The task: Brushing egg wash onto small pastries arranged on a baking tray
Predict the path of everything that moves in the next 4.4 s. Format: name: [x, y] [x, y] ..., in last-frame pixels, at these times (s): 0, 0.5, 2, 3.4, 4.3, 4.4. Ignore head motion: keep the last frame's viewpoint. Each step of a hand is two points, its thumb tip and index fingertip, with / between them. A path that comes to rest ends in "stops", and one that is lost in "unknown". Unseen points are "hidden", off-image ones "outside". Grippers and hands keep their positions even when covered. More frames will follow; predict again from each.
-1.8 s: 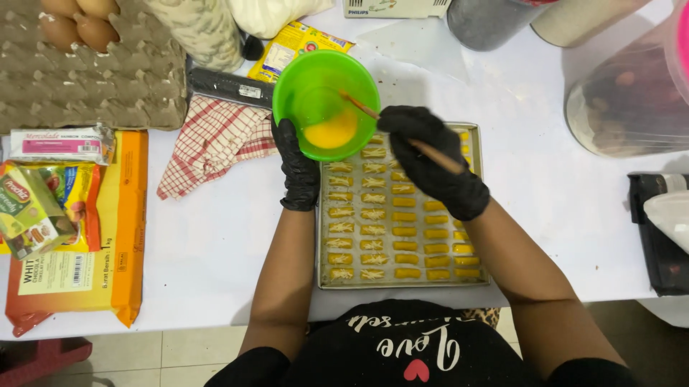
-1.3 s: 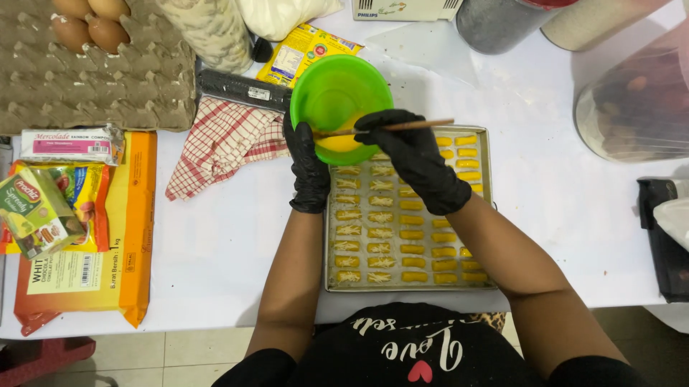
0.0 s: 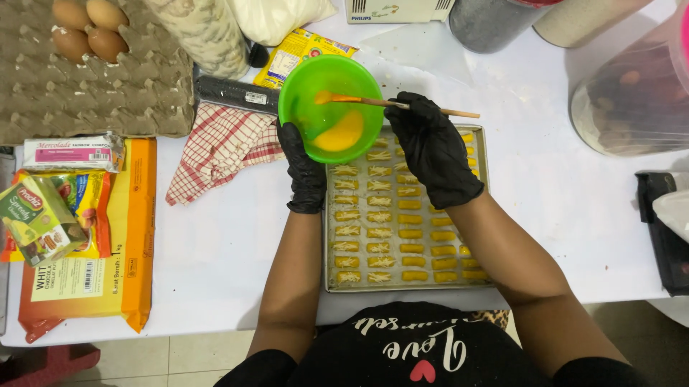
wooden-handled pastry brush: [396, 105] [478, 131] [532, 232] [543, 229] [496, 208] [486, 208]
left hand: [289, 120]/[285, 104] [280, 138]/[284, 124] [282, 129]/[282, 108] stops
right hand: [419, 106]/[413, 97] [496, 135]/[497, 124] [535, 237]/[536, 227] [542, 238]/[532, 222] [495, 207]/[491, 200] [482, 206]/[479, 200]

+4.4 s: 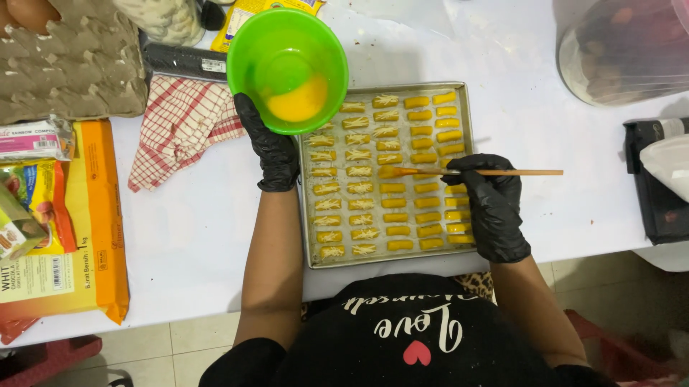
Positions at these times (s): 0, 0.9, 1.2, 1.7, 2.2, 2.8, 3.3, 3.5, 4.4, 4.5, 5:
wooden-handled pastry brush: [470, 172] [504, 173] [475, 183] [471, 187] [473, 186] [476, 177] [500, 173] [475, 178] [481, 190] [476, 191] [424, 110]
right hand: [466, 170]/[462, 165] [498, 173]/[502, 166] [470, 183]/[465, 173] [459, 187]/[455, 176] [458, 185]/[455, 177] [474, 169]/[471, 170] [496, 167]/[493, 166] [466, 173]/[466, 169] [470, 185]/[469, 181] [465, 187]/[466, 182] [422, 111]/[423, 98]

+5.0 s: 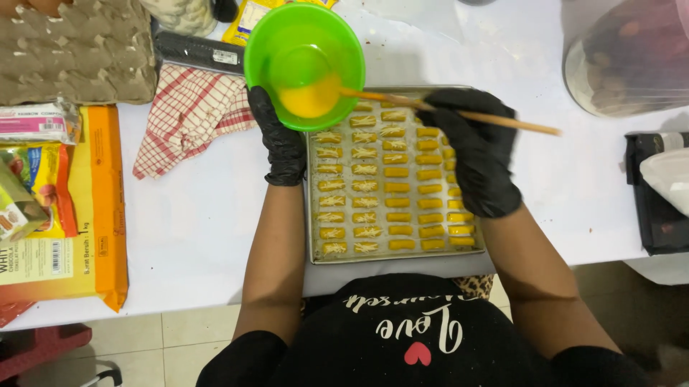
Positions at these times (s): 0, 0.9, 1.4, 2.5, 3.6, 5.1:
wooden-handled pastry brush: [436, 109] [393, 61] [440, 103] [474, 193] [495, 208] [493, 212]
left hand: [260, 97]/[255, 81] [264, 93]/[262, 69] [261, 96]/[261, 76] [257, 99]/[251, 82] [259, 102]/[250, 86] [257, 98]/[250, 78]
right hand: [434, 109]/[436, 97] [396, 55]/[396, 52] [463, 92]/[457, 92] [479, 193]/[467, 185] [484, 216]/[476, 204] [488, 222]/[470, 210]

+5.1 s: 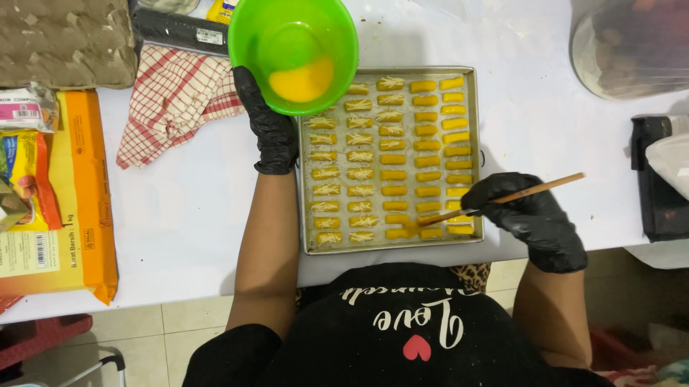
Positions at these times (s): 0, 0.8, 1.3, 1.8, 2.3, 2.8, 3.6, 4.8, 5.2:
wooden-handled pastry brush: [493, 201] [504, 124] [508, 126] [503, 124] [504, 124] [503, 125] [479, 85] [425, 44] [541, 116]
left hand: [245, 79]/[237, 58] [248, 76]/[240, 56] [256, 80]/[244, 63] [250, 74]/[249, 53] [246, 75]/[248, 56] [242, 73]/[246, 53] [253, 72]/[248, 54] [252, 73]/[251, 51] [272, 88]/[253, 77]
right hand: [487, 212]/[469, 199] [537, 133]/[533, 124] [530, 128]/[530, 120] [529, 123]/[522, 116] [528, 124]/[522, 118] [527, 123]/[519, 117] [493, 91]/[500, 74] [441, 44]/[436, 34] [554, 115]/[552, 104]

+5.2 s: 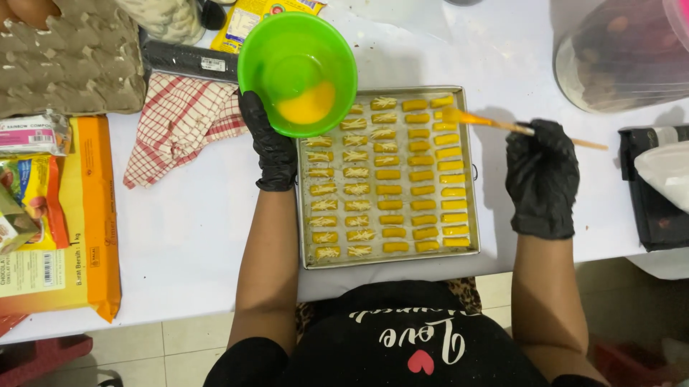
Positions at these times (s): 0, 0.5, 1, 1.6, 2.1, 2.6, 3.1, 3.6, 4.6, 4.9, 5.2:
wooden-handled pastry brush: [522, 129] [506, 182] [506, 183] [528, 179] [532, 181] [512, 189] [507, 191] [517, 192] [530, 200] [515, 197] [516, 196]
left hand: [269, 108]/[251, 99] [247, 100]/[245, 80] stops
right hand: [534, 127]/[532, 118] [508, 184]/[507, 178] [501, 187]/[500, 178] [518, 182]/[518, 174] [522, 191]/[522, 178] [504, 197]/[504, 183] [501, 197]/[496, 186] [507, 197]/[512, 184] [524, 216]/[519, 189] [497, 198]/[500, 192] [500, 199]/[504, 189]

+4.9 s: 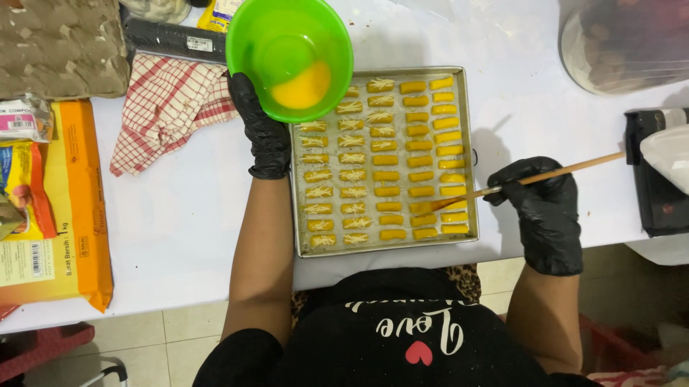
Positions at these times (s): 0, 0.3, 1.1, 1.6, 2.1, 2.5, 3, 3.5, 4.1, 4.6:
wooden-handled pastry brush: [521, 182] [522, 180] [513, 184] [509, 116] [345, 60] [355, 79] [419, 31] [531, 136] [506, 181] [524, 178]
left hand: [240, 81]/[239, 60] [239, 81]/[238, 61] [238, 80]/[238, 58] [241, 79]/[239, 57] [246, 77]/[242, 58] [264, 90]/[245, 78] [246, 79]/[244, 59] [242, 81]/[239, 63] [255, 93]/[238, 77] [263, 92]/[242, 81]
right hand: [502, 183]/[505, 176] [505, 184]/[510, 173] [497, 192]/[494, 176] [501, 104]/[484, 95] [340, 60]/[329, 51] [344, 85]/[333, 83] [417, 29]/[416, 18] [531, 135]/[527, 129] [502, 186]/[494, 176] [514, 191]/[508, 174]

